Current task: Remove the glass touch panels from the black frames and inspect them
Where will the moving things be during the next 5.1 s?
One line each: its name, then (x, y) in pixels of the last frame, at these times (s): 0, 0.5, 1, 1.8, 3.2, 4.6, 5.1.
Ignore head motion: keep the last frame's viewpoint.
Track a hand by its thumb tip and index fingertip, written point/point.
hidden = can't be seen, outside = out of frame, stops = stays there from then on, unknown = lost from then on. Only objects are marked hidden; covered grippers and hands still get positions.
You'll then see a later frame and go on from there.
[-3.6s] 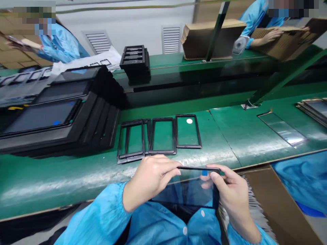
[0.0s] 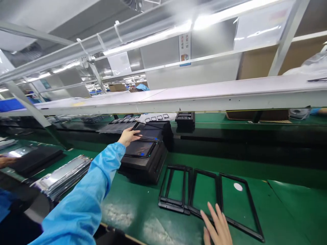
thin black plastic frame: (205, 194) (205, 194) (205, 194) (232, 195) outside outside outside
left hand: (141, 129)/(140, 127) (152, 133)/(150, 130) (213, 165)/(213, 163) (228, 167)/(224, 165) (224, 221)/(221, 204) (224, 221)/(221, 203) (225, 229)/(222, 213)

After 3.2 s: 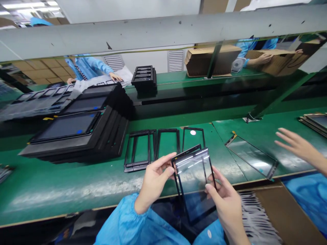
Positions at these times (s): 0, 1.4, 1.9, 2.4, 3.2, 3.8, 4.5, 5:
glass touch panel with ribbon cable: (197, 185) (195, 187) (194, 194) (194, 201) (193, 189) (194, 188) (193, 198) (192, 197)
thin black plastic frame: (190, 178) (194, 186) (193, 196) (192, 203) (193, 190) (191, 190) (192, 200) (190, 199)
left hand: (176, 167)/(176, 154) (177, 166)/(176, 153) (177, 172)/(177, 160) (174, 177)/(175, 168) (169, 168)/(170, 166) (166, 172)/(167, 170) (192, 183)/(199, 177) (182, 172)/(184, 164)
right hand: (206, 183)/(211, 168) (205, 184)/(209, 167) (215, 172)/(214, 158) (211, 168)/(207, 168) (225, 172)/(217, 178) (228, 172)/(219, 172) (212, 180)/(208, 176) (216, 172)/(205, 174)

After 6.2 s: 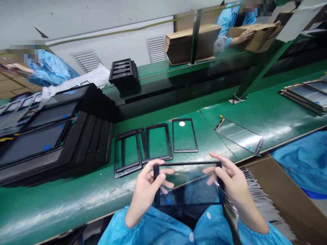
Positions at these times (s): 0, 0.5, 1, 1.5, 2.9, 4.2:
glass touch panel with ribbon cable: (189, 184) (196, 180) (195, 174) (196, 170) (197, 171) (179, 194)
thin black plastic frame: (189, 184) (196, 180) (195, 174) (196, 170) (197, 171) (179, 194)
left hand: (166, 171)/(162, 164) (176, 179)/(178, 174) (182, 186)/(184, 168) (185, 201)/(182, 165) (162, 170)/(169, 167) (165, 174)/(171, 168)
right hand: (217, 164)/(210, 156) (226, 156)/(207, 146) (198, 166)/(204, 146) (199, 162)/(209, 144) (201, 175)/(202, 166) (196, 164)/(195, 149)

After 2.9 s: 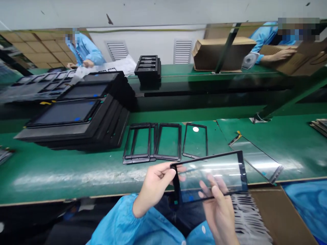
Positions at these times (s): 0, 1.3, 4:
glass touch panel with ribbon cable: (209, 178) (190, 196) (76, 118)
thin black plastic frame: (209, 178) (190, 196) (76, 119)
stack of black foam trays: (79, 119) (79, 119) (87, 127)
left hand: (177, 167)/(181, 167) (179, 172)/(184, 168) (34, 147)/(53, 147)
right hand: (212, 184)/(212, 176) (212, 171)/(211, 157) unknown

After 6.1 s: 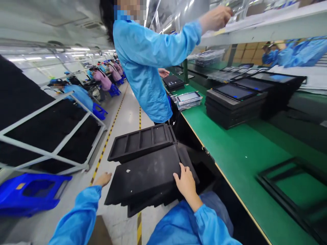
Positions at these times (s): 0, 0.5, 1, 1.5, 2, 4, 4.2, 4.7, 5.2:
flat black foam tray: (146, 176) (183, 172) (274, 140) (300, 133) (301, 132) (324, 144) stops
pile of black plastic frames: (296, 194) (296, 194) (294, 177) outside outside outside stops
right hand: (177, 174)/(179, 164) (266, 197)/(267, 180) (263, 178)/(268, 172) (318, 213)/(307, 199) outside/(318, 211) unknown

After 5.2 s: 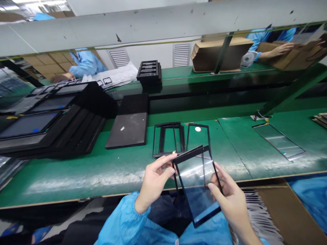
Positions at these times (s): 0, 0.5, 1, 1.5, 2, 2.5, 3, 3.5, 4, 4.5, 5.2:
glass touch panel with ribbon cable: (199, 186) (194, 184) (192, 183) (193, 190) (194, 190) (186, 182) (188, 183) (192, 185) (188, 190) (188, 195) (195, 192)
thin black plastic frame: (193, 180) (193, 183) (192, 182) (193, 191) (194, 192) (185, 183) (187, 185) (191, 187) (190, 193) (188, 198) (192, 195)
left hand: (176, 166)/(177, 155) (174, 165)/(174, 152) (174, 163)/(174, 152) (177, 172)/(177, 160) (179, 177)/(182, 163) (169, 167)/(168, 159) (166, 169)/(164, 161) (168, 169)/(165, 157) (186, 175)/(191, 177) (190, 175)/(197, 170) (179, 170)/(181, 161)
right hand: (209, 180)/(212, 164) (203, 181)/(207, 164) (202, 181)/(208, 163) (208, 161)/(202, 156) (200, 167)/(197, 164) (213, 165)/(207, 175) (219, 166)/(212, 176) (217, 170)/(212, 168) (213, 175)/(211, 173) (200, 175)/(193, 163) (210, 163)/(201, 171)

